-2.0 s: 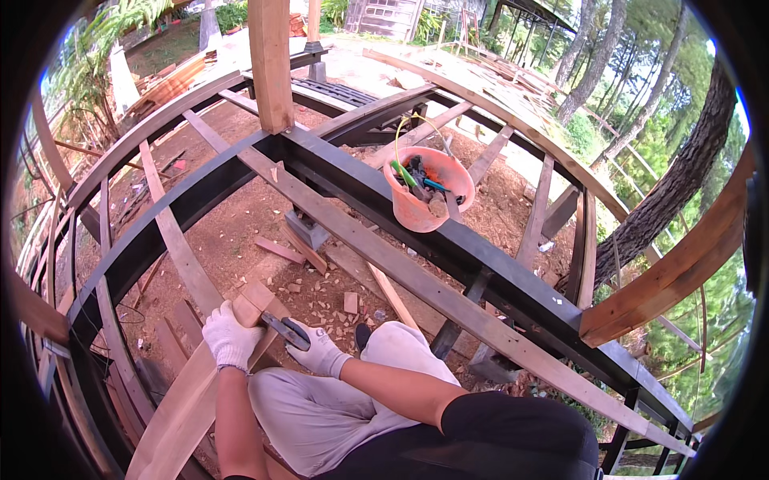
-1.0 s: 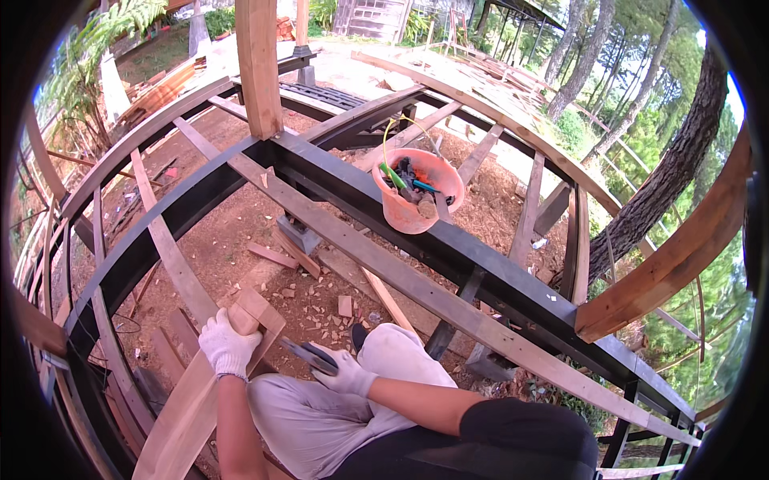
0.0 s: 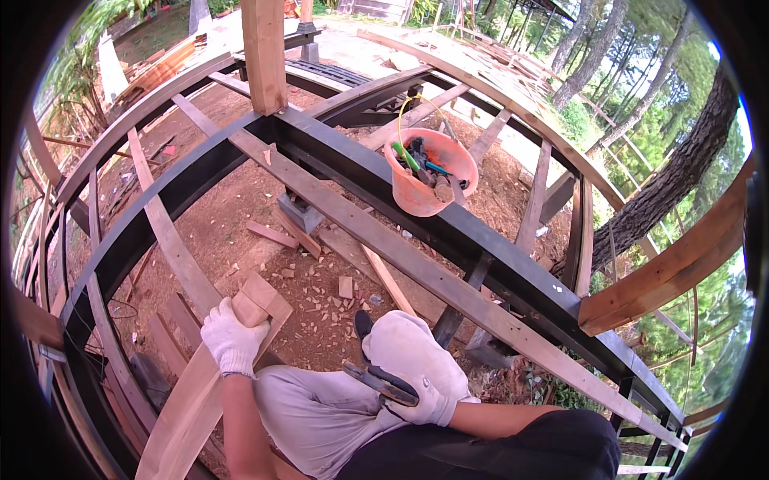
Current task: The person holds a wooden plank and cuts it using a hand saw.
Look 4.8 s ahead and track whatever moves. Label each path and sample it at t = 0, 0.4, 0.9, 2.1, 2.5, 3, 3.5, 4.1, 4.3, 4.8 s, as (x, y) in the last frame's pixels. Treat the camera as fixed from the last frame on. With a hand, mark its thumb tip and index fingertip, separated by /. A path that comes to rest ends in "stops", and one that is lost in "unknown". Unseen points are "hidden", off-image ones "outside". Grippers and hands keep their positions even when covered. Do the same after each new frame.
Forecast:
hand saw with dark handle: (364, 376) (331, 360) (307, 340) (335, 361) (292, 325) (299, 329) (305, 335) (295, 329) (324, 356) (301, 336)
right hand: (381, 400)/(371, 367) (346, 385)/(339, 354) (319, 359)/(314, 328) (346, 382)/(339, 350) (302, 350)/(298, 319) (308, 348)/(305, 317) (317, 355)/(313, 323) (305, 348)/(301, 319) (338, 378)/(330, 348) (308, 354)/(304, 322)

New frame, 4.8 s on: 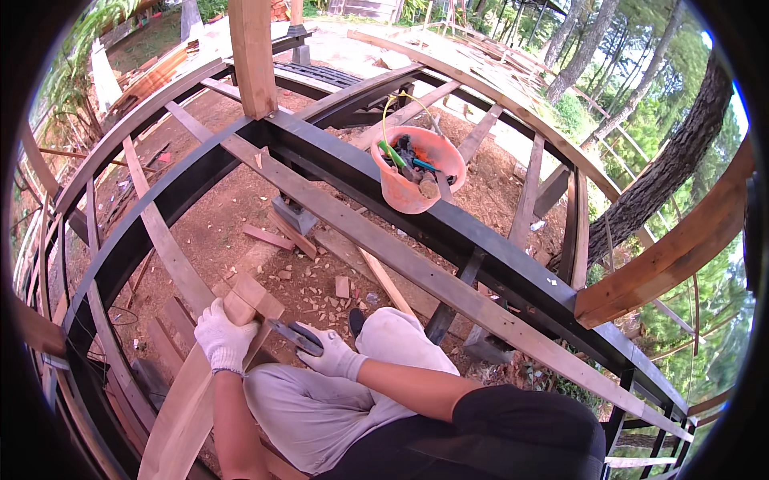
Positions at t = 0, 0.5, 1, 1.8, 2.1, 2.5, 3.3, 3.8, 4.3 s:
hand saw with dark handle: (292, 335) (286, 328) (291, 328) (354, 374) (286, 324) (330, 354) (295, 336) (283, 321) (277, 319)
right hand: (300, 352)/(295, 321) (298, 350)/(293, 320) (300, 348)/(294, 317) (373, 397)/(361, 364) (295, 345)/(289, 316) (343, 375)/(333, 348) (305, 356)/(300, 326) (296, 341)/(290, 312) (285, 337)/(282, 308)

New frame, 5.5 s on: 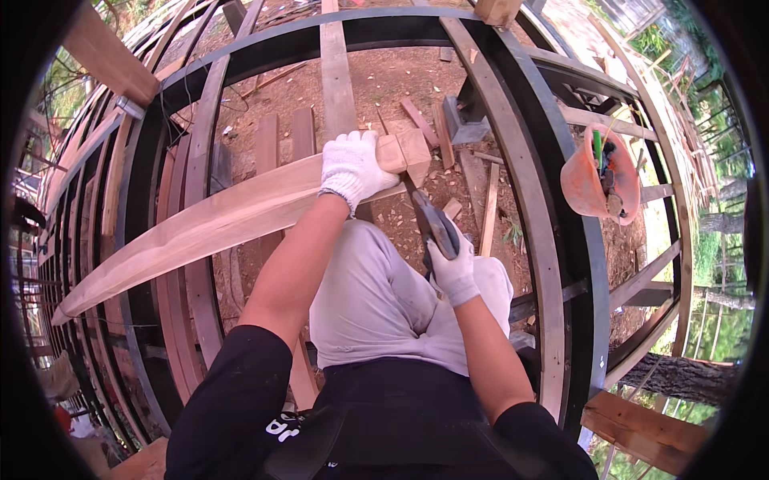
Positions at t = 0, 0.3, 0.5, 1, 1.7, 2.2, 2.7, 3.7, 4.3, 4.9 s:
hand saw with dark handle: (423, 208) (427, 263) (415, 212) (414, 214) (413, 244) (407, 219) (410, 212) (414, 191) (405, 182) (394, 175)
long light wooden plank: (234, 216) (223, 230) (225, 227) (232, 224) (234, 225) (231, 223) (229, 223) (173, 248) (170, 247) (195, 223)
left hand: (392, 178)/(372, 139) (381, 190)/(359, 151) (389, 187)/(367, 153) (390, 187)/(368, 150) (374, 188)/(353, 146) (381, 186)/(360, 145) (385, 183)/(364, 143) (382, 175)/(361, 147) (375, 171)/(357, 140) (368, 160)/(350, 128)
right hand: (429, 244)/(442, 220) (438, 306)/(448, 274) (419, 247)/(431, 221) (413, 243)/(426, 214) (412, 277)/(427, 246) (405, 248)/(420, 220) (406, 238)/(421, 210) (413, 225)/(426, 208) (410, 212)/(417, 205) (397, 205)/(402, 201)

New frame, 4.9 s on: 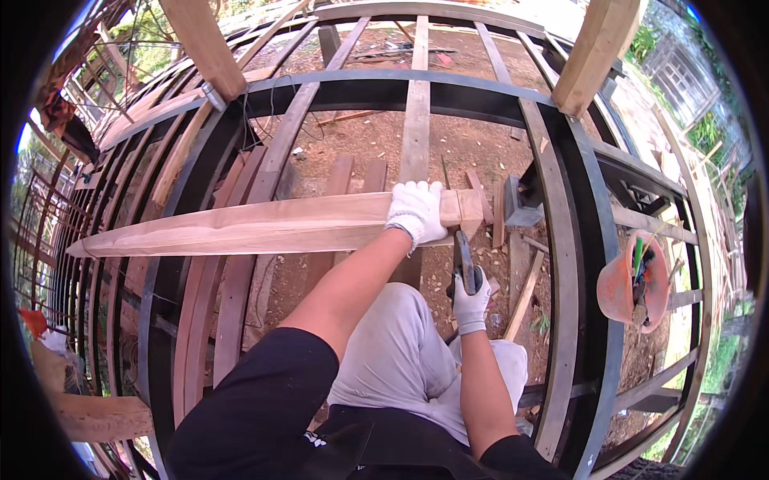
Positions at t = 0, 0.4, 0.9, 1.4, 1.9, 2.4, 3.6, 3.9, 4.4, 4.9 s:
hand saw with dark handle: (463, 247) (472, 270) (472, 252) (472, 253) (467, 257) (482, 268) (477, 263) (478, 336) (472, 369) (472, 369)
long light wooden plank: (270, 228) (290, 228) (295, 229) (301, 227) (288, 231) (256, 235) (236, 240) (249, 238) (309, 234) (309, 230)
left hand: (445, 228)/(436, 193) (451, 235)/(442, 200) (453, 236)/(444, 200) (454, 237)/(447, 199) (451, 234)/(443, 199) (453, 241)/(443, 208) (446, 241)/(439, 208) (447, 249)/(436, 216) (446, 244)/(438, 201) (449, 244)/(443, 202)
right hand: (457, 275)/(463, 273) (465, 300)/(471, 300) (465, 280)/(471, 282) (465, 284)/(472, 283) (466, 290)/(473, 285) (485, 305)/(500, 296) (478, 300)/(496, 288) (474, 352)/(481, 343) (459, 388)/(464, 379) (457, 393)/(465, 379)

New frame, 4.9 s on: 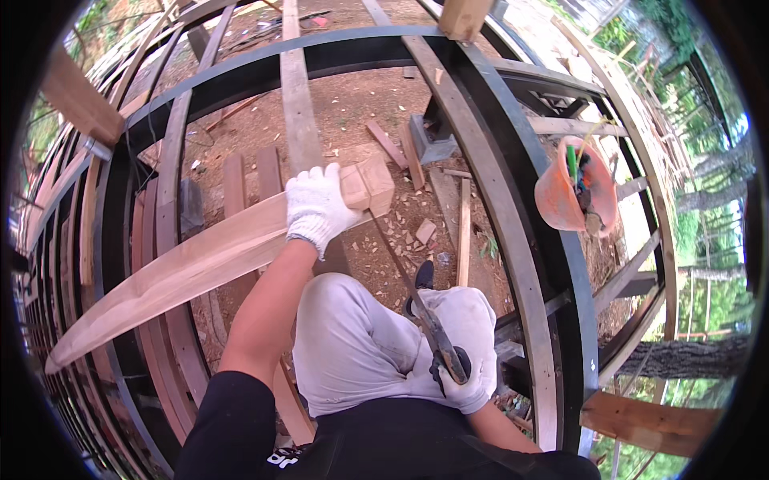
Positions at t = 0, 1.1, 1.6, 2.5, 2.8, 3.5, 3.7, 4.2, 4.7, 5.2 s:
hand saw with dark handle: (433, 328) (429, 326) (428, 319) (396, 217) (397, 223) (397, 217) (398, 218) (402, 217) (394, 228) (391, 224)
long light wooden plank: (211, 257) (210, 261) (212, 257) (154, 299) (157, 300) (153, 306) (152, 304) (155, 299) (154, 305) (149, 308)
left hand: (356, 211)/(335, 169) (353, 211)/(332, 169) (356, 209)/(336, 169) (360, 210)/(335, 177) (361, 217)/(338, 182) (359, 215)/(336, 183) (360, 214)/(338, 182) stops
right hand: (428, 357)/(430, 340) (428, 359)/(432, 344) (430, 355)/(430, 342) (398, 245)/(412, 227) (396, 254)/(412, 236) (401, 244)/(409, 230) (402, 244)/(410, 229) (399, 248)/(407, 231) (391, 255)/(405, 236) (392, 249)/(401, 236)

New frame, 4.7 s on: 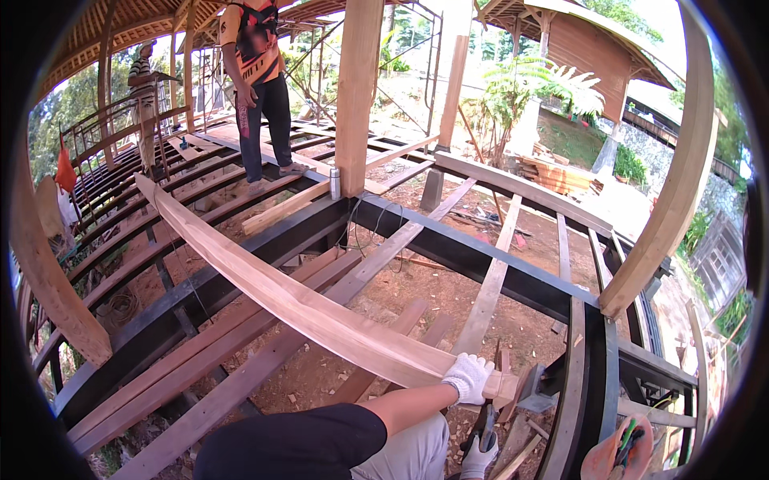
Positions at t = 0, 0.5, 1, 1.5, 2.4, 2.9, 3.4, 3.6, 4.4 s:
hand saw with dark handle: (488, 419) (484, 417) (484, 418) (486, 417) (483, 422) (470, 461) (462, 475) (488, 415) (463, 478)
long light wooden plank: (303, 312) (297, 309) (292, 307) (298, 310) (363, 339) (367, 338) (369, 343) (374, 344) (368, 340)
right hand: (473, 433)/(489, 429) (472, 432)/(483, 429) (472, 431)/(483, 427) (472, 431)/(484, 427) (468, 438)/(473, 438) outside/(458, 479) outside (475, 427)/(481, 432) outside

